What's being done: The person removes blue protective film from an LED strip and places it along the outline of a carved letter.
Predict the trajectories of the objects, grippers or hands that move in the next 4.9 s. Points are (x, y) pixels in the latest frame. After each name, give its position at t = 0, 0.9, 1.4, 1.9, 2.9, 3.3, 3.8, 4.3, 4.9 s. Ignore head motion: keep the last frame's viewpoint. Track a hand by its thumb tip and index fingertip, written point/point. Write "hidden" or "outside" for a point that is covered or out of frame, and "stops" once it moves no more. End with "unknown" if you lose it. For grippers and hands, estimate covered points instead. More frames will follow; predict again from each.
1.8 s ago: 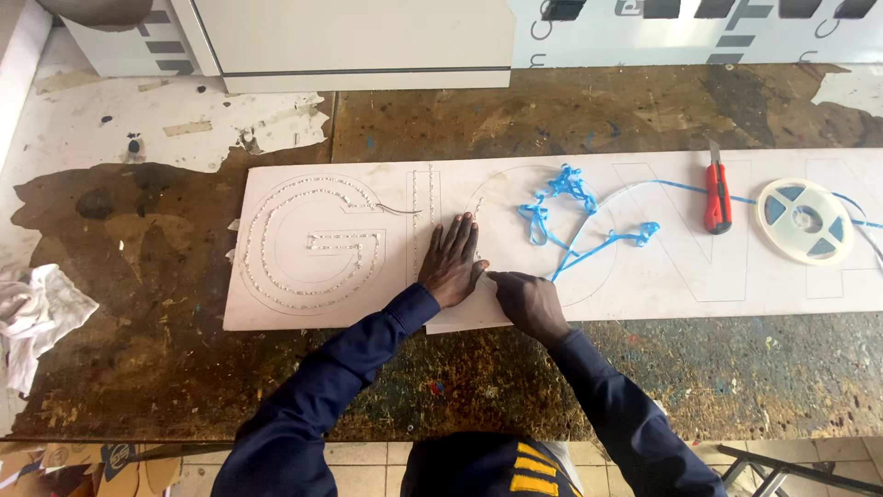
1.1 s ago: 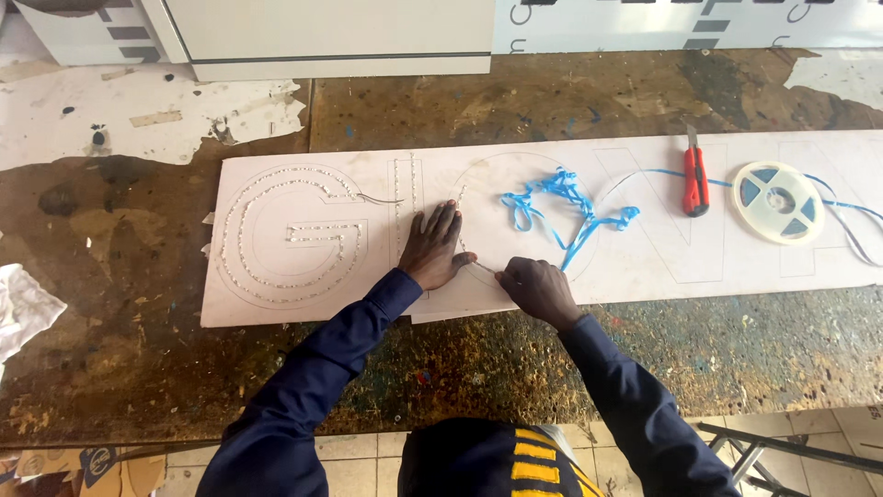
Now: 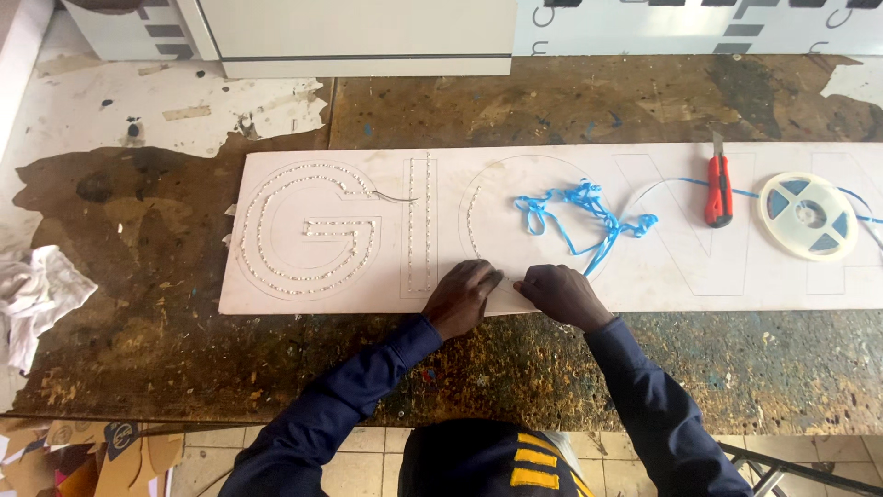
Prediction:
white LED strip: (508, 280) (521, 286) (528, 285) (537, 288) (556, 286) (558, 285) (573, 280) (582, 279) (598, 276)
left hand: (487, 287)/(498, 280) (514, 306)/(514, 280) (524, 318)/(524, 279) (525, 320)/(530, 283) (542, 292)/(534, 289) (546, 288)/(541, 268) (565, 285)/(549, 263) (576, 284)/(563, 268) (583, 287)/(581, 281)
right hand: (520, 283)/(528, 286) (533, 286)/(541, 291) (533, 287)/(544, 291) (550, 289)/(562, 292) (575, 285)/(587, 282) (576, 284)/(587, 278) (580, 277)/(592, 270) (589, 275)/(597, 271) (617, 266)/(617, 263)

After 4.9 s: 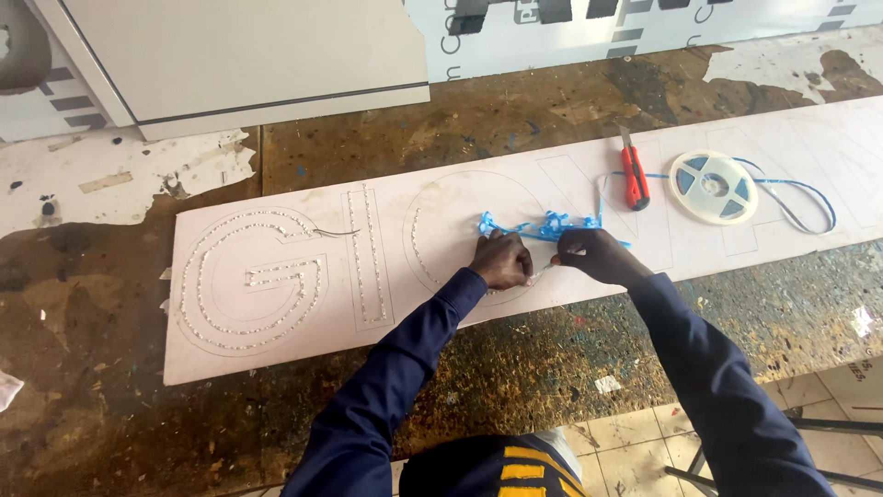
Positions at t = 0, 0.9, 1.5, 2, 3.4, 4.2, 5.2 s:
white LED strip: (542, 271) (543, 270) (530, 274) (523, 278) (530, 269) (520, 279) (520, 279)
tangled blue protective film: (549, 225) (574, 217) stops
left hand: (531, 283)/(528, 278) (524, 275)/(524, 275) (520, 291)/(521, 279) (498, 307)/(510, 291) (522, 274)/(523, 270) (483, 294)/(480, 273) (497, 287)/(501, 271)
right hand: (556, 258)/(556, 254) (584, 240)/(572, 229) (539, 270)/(541, 271) stops

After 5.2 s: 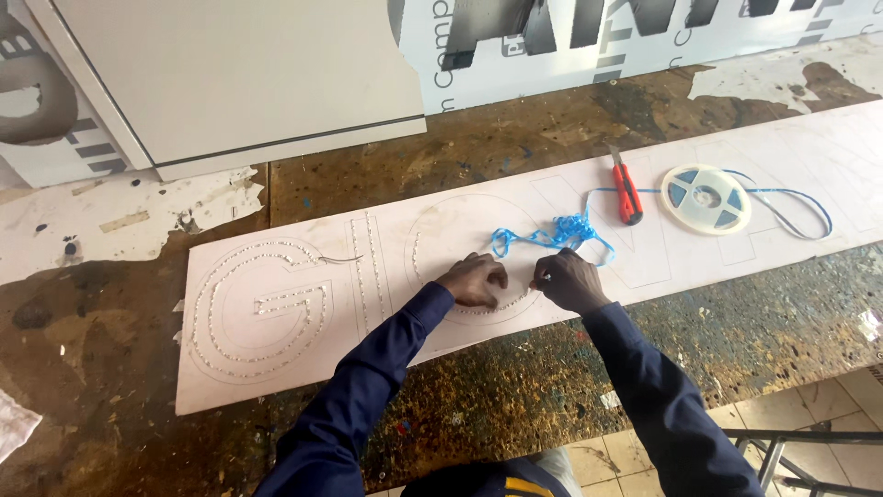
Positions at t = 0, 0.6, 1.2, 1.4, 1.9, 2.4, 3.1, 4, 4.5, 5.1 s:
white LED strip: (521, 295) (528, 291) (528, 285) (527, 288) (533, 279) (549, 253) (565, 229) (546, 241) (545, 241) (551, 232)
tangled blue protective film: (567, 231) (567, 231) (567, 231) (567, 231) (567, 231) (549, 225) (592, 192) (594, 143) stops
red utility knife: (626, 191) (626, 191) (626, 191) (626, 191) (626, 191) (626, 191) (634, 207) (678, 199) stops
left hand: (499, 304)/(503, 289) (518, 294)/(519, 288) (518, 292)/(520, 285) (523, 288)/(524, 282) (522, 289)/(528, 272) (537, 278)/(538, 271) (543, 275)/(542, 267) (547, 271)/(544, 267) (546, 269)/(544, 263) (550, 256)/(551, 227)
right hand: (537, 283)/(539, 283) (539, 284)/(543, 285) (539, 277)/(541, 281) (537, 275)/(542, 280) (541, 268)/(543, 273) (562, 233)/(562, 226) (611, 159)/(613, 145) (538, 279)/(537, 277) (538, 294)/(531, 293) (535, 298)/(531, 293)

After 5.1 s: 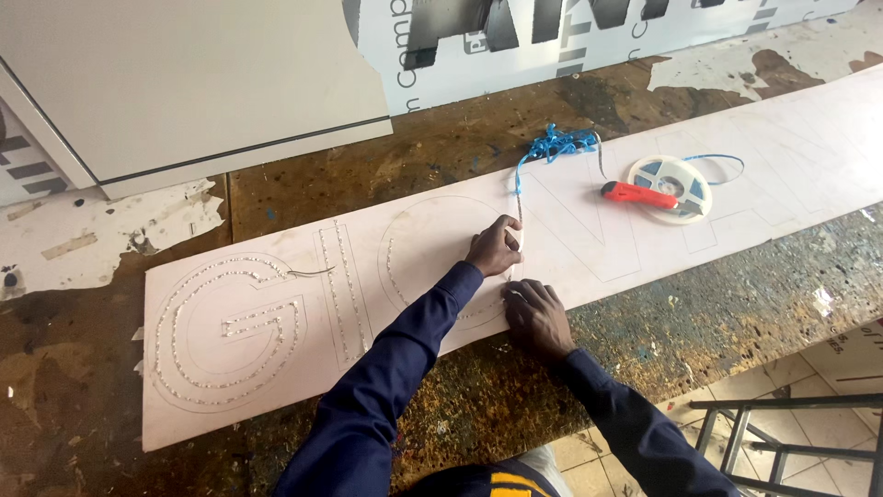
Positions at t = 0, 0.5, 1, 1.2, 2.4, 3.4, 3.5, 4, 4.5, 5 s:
white LED strip: (520, 235) (513, 234) (511, 233) (516, 231) (508, 226) (506, 225) (503, 224) (501, 228) (498, 218) (498, 216)
left hand: (521, 257)/(520, 229) (519, 252)/(519, 226) (517, 251)/(517, 221) (519, 249)/(520, 218) (508, 232)/(509, 205) (507, 233)/(508, 205) (504, 228)/(506, 204) (505, 218)/(503, 190) stops
right hand: (508, 303)/(504, 298) (510, 302)/(502, 292) (508, 300)/(504, 292) (508, 300)/(503, 294) (510, 283)/(513, 280) (510, 287)/(503, 257) (509, 286)/(502, 256) (508, 287)/(502, 253) (503, 270)/(500, 238) (491, 266)/(497, 236)

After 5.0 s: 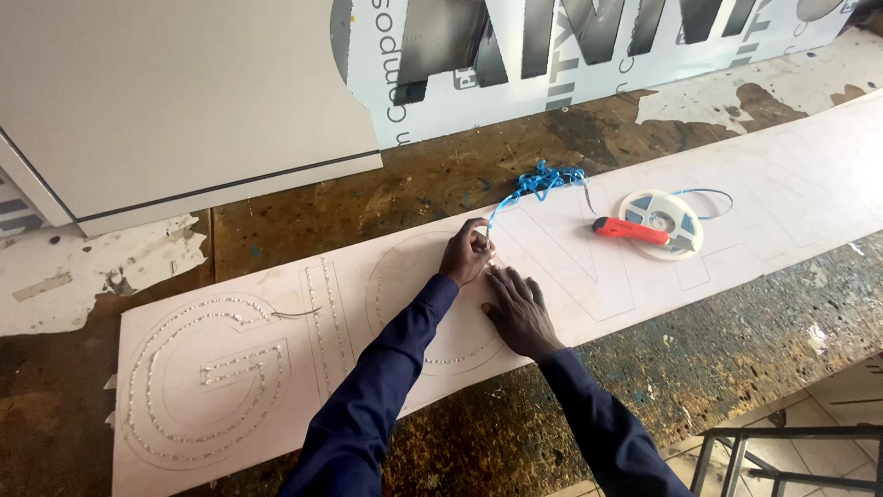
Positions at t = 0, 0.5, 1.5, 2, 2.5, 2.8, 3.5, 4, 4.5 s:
white LED strip: (488, 253) (481, 253) (475, 241) (473, 241) (460, 240) (462, 241) (456, 240) (457, 242) (451, 237)
tangled blue protective film: (544, 179) (527, 182) (528, 182) (527, 183) (522, 196) stops
left hand: (491, 253)/(489, 224) (476, 239)/(470, 216) (472, 241)/(471, 220) (469, 234)/(460, 212) (447, 229)/(437, 212) stops
right hand: (482, 306)/(488, 274) (479, 301)/(487, 269) (472, 283)/(477, 252) (471, 284)/(475, 259) (470, 284)/(474, 255) (471, 283)/(472, 254) (465, 285)/(465, 244) (464, 285)/(459, 251) (470, 285)/(454, 245)

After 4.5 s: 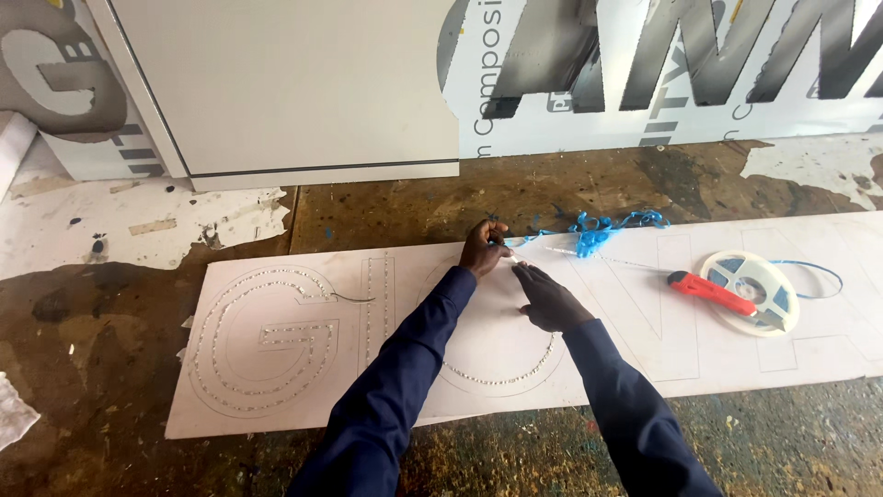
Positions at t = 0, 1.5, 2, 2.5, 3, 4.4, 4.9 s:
white LED strip: (512, 257) (515, 263) (505, 257) (501, 256) (493, 256) (486, 258) (480, 253)
tangled blue protective film: (595, 233) (444, 211) (443, 210) (441, 212) (441, 212) (438, 215) (432, 218)
left hand: (510, 252)/(508, 229) (509, 258)/(504, 256) (495, 251)/(488, 254) (492, 248)/(486, 250) (482, 251)/(475, 256) (478, 254)/(471, 258) (470, 254)/(462, 264)
right hand: (522, 309)/(513, 265) (525, 309)/(520, 268) (503, 298)/(519, 263) (494, 291)/(513, 261) (492, 289)/(510, 261) (480, 287)/(498, 261) (479, 287)/(491, 257)

